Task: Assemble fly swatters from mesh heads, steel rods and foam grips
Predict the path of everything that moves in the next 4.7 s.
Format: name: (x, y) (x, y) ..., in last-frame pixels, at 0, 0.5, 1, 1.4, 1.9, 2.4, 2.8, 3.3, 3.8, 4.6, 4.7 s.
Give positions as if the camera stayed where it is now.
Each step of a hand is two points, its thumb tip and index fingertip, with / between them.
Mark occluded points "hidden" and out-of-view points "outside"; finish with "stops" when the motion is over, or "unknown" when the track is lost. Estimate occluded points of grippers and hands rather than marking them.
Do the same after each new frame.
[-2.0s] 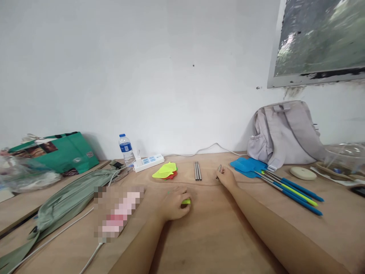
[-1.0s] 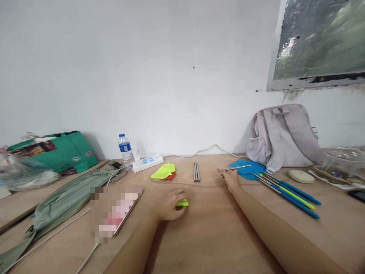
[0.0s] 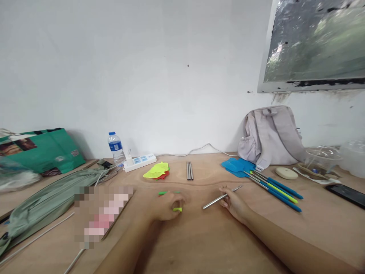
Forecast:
telescopic steel rod: (221, 198) (221, 197) (222, 201) (225, 211) (229, 216) (224, 200) (228, 196) (227, 195) (226, 195) (208, 186) (207, 187)
neon yellow foam grip: (177, 209) (196, 211) (196, 207) (200, 214) (205, 218) (200, 205) (204, 201) (203, 200) (202, 199) (229, 217) (229, 216)
neon yellow mesh swatter head: (157, 169) (157, 169) (157, 169) (157, 169) (157, 169) (157, 169) (161, 168) (160, 169) (159, 172) (168, 175) (170, 175)
left hand: (177, 211)/(185, 210) (202, 211)/(203, 206) (203, 209)/(202, 203) (207, 215)/(202, 214) (209, 221)/(206, 222) (172, 190)/(175, 188) (152, 181)/(155, 169) (156, 178)/(161, 172) (153, 175)/(157, 175) (160, 178)/(155, 177) (163, 179)/(158, 177)
right hand: (220, 187)/(225, 192) (220, 187)/(227, 194) (214, 194)/(215, 199) (215, 200)/(205, 199) (213, 209)/(205, 211) (212, 195)/(210, 202) (212, 205)/(213, 198) (213, 204)/(214, 198) (211, 199)/(216, 199) (211, 193)/(214, 202) (211, 197)/(213, 203)

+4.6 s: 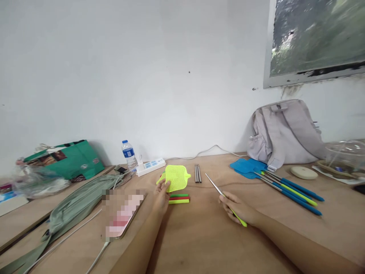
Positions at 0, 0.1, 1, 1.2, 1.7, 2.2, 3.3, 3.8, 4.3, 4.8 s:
telescopic steel rod: (216, 187) (215, 188) (210, 193) (210, 193) (209, 195) (209, 197) stops
neon yellow foam grip: (239, 218) (239, 217) (233, 213) (234, 213) (235, 214) hidden hidden hidden (234, 215) (234, 215)
neon yellow mesh swatter head: (177, 177) (178, 177) (183, 181) (183, 181) (182, 181) (181, 183) hidden (180, 184) stops
left hand: (169, 180)/(165, 179) (172, 181)/(168, 179) stops
right hand: (220, 194)/(223, 203) (219, 198)/(222, 204) (218, 205)/(217, 208) (219, 205)/(218, 208) (219, 205)/(219, 211) (219, 206)/(219, 213) (218, 209)/(221, 215) (219, 206)/(221, 213) (219, 210)/(220, 212) (220, 212)/(221, 212)

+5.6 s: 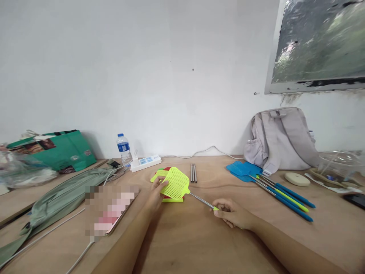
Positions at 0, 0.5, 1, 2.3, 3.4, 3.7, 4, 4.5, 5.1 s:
telescopic steel rod: (202, 201) (205, 199) (215, 202) (212, 205) (206, 204) (206, 201) (206, 203) (205, 203) (203, 198)
neon yellow foam grip: (227, 217) (229, 210) (232, 205) hidden hidden hidden hidden (232, 224) (226, 215)
neon yellow mesh swatter head: (176, 183) (179, 182) (189, 198) (180, 188) (177, 185) (178, 184) (177, 184) (177, 183) (172, 179)
left hand: (170, 181)/(165, 180) (170, 182)/(165, 182) (189, 204)/(189, 189) (204, 199)/(202, 199) (200, 197)/(198, 201) (196, 193)/(196, 191) (199, 195)/(197, 194) (197, 192)/(196, 195) (188, 185)/(186, 188)
right hand: (213, 212)/(213, 214) (216, 207)/(211, 213) (221, 204)/(220, 209) (209, 206)/(207, 205) (210, 210)/(212, 218) (212, 208)/(212, 213) (211, 209)/(211, 215) (211, 203)/(211, 216) (213, 205)/(215, 213)

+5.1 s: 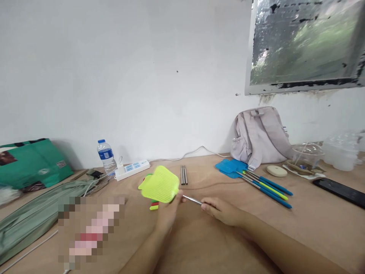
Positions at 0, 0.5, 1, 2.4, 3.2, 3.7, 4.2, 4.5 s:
telescopic steel rod: (194, 200) (195, 202) (195, 203) (203, 197) (200, 203) (199, 197) (199, 190) (196, 185)
neon yellow mesh swatter head: (161, 185) (152, 187) (166, 188) (177, 181) (162, 204) (156, 202) (147, 191) (133, 190)
left hand: (178, 189)/(176, 193) (170, 187)/(174, 186) (182, 194)/(188, 190) (206, 223)/(209, 222) (192, 206)/(193, 204) (184, 202)/(186, 204) (171, 196)/(173, 198) (157, 192)/(160, 193)
right hand: (204, 207)/(206, 215) (204, 208)/(199, 208) (203, 209)/(196, 206) (206, 201)/(199, 199) (209, 206)/(201, 203) (216, 196)/(208, 193) (228, 186)/(220, 184) (232, 184)/(225, 181)

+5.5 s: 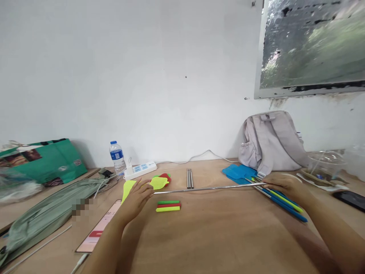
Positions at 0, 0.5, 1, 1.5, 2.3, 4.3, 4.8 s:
telescopic steel rod: (208, 188) (203, 188) (212, 189) (270, 208) (270, 209) (212, 187) (207, 186)
neon yellow foam grip: hidden hidden (300, 183) hidden hidden (286, 184) (281, 183)
neon yellow mesh swatter head: (131, 190) (120, 190) (131, 197) (163, 204) (172, 208) (125, 195) (120, 195)
left hand: (151, 194)/(156, 196) (141, 193)/(143, 192) (138, 191)/(134, 183) (167, 201)/(170, 194) (178, 210)/(180, 201) (108, 194)/(120, 191) (101, 197)/(115, 194)
right hand: (267, 186)/(262, 184) (263, 192)/(265, 189) (261, 187)/(263, 185) (221, 209)/(217, 206) (219, 212)/(217, 210) (274, 182)/(286, 188) (272, 183)/(273, 184)

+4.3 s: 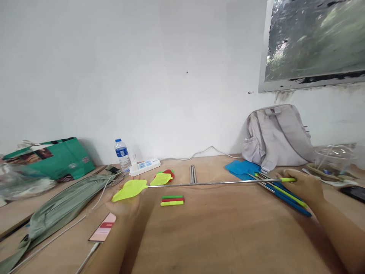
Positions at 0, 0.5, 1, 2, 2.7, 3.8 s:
telescopic steel rod: (214, 183) (209, 182) (202, 179) (204, 190) (219, 193) (220, 194)
neon yellow foam grip: (290, 180) (284, 178) (274, 177) hidden (247, 193) (250, 190)
neon yellow mesh swatter head: (130, 190) (126, 190) (116, 184) (160, 185) (175, 195) (174, 204)
left hand: (115, 189)/(125, 186) (108, 191)/(121, 189) (119, 183)/(109, 176) (160, 185)/(159, 177) (162, 181)/(161, 173) (179, 201)/(181, 194)
right hand: (277, 177)/(289, 184) (275, 178)/(276, 179) (264, 178)/(271, 181) (228, 197)/(229, 196) (243, 195)/(245, 199) (249, 190)/(249, 195)

